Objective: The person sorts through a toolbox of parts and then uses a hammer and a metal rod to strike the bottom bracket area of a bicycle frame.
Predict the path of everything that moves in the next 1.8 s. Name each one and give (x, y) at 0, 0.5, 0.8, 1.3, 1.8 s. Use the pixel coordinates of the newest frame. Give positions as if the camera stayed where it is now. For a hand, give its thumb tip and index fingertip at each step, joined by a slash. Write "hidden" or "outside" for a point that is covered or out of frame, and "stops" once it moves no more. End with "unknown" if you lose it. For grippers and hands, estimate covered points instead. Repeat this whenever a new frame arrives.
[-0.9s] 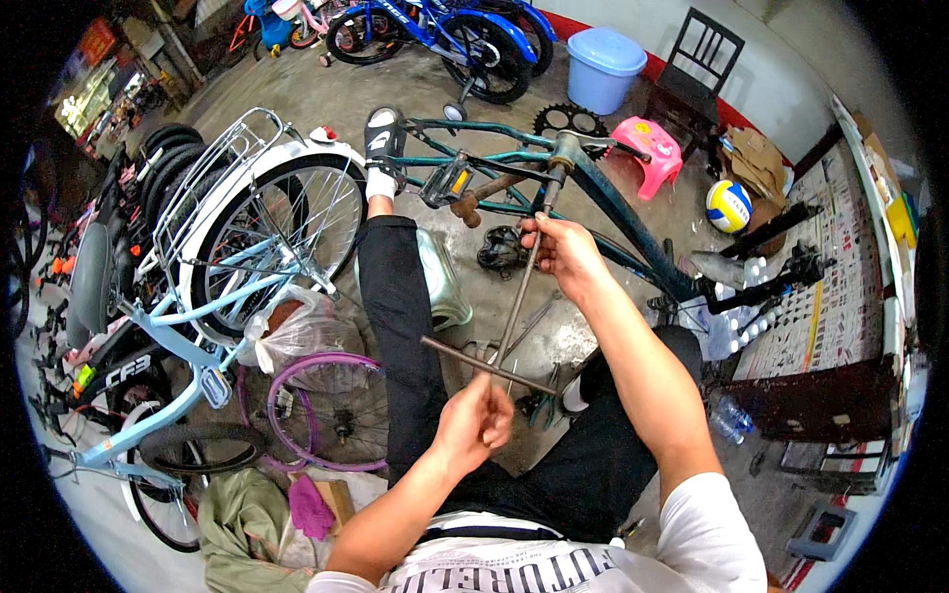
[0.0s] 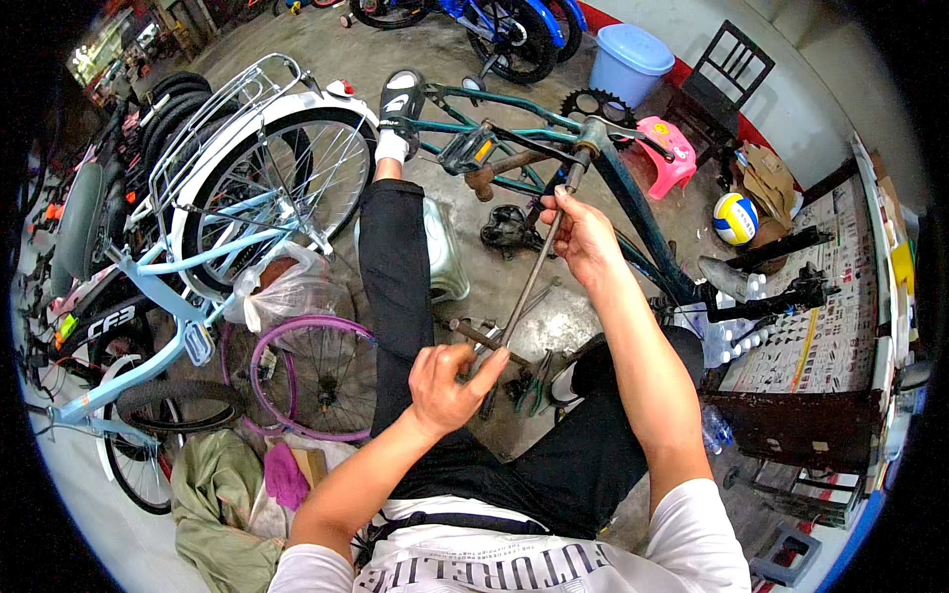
left hand: (485, 362)/(506, 353) (498, 327)/(518, 378) (470, 328)/(490, 375) (513, 266)/(490, 258) (529, 285)/(510, 284)

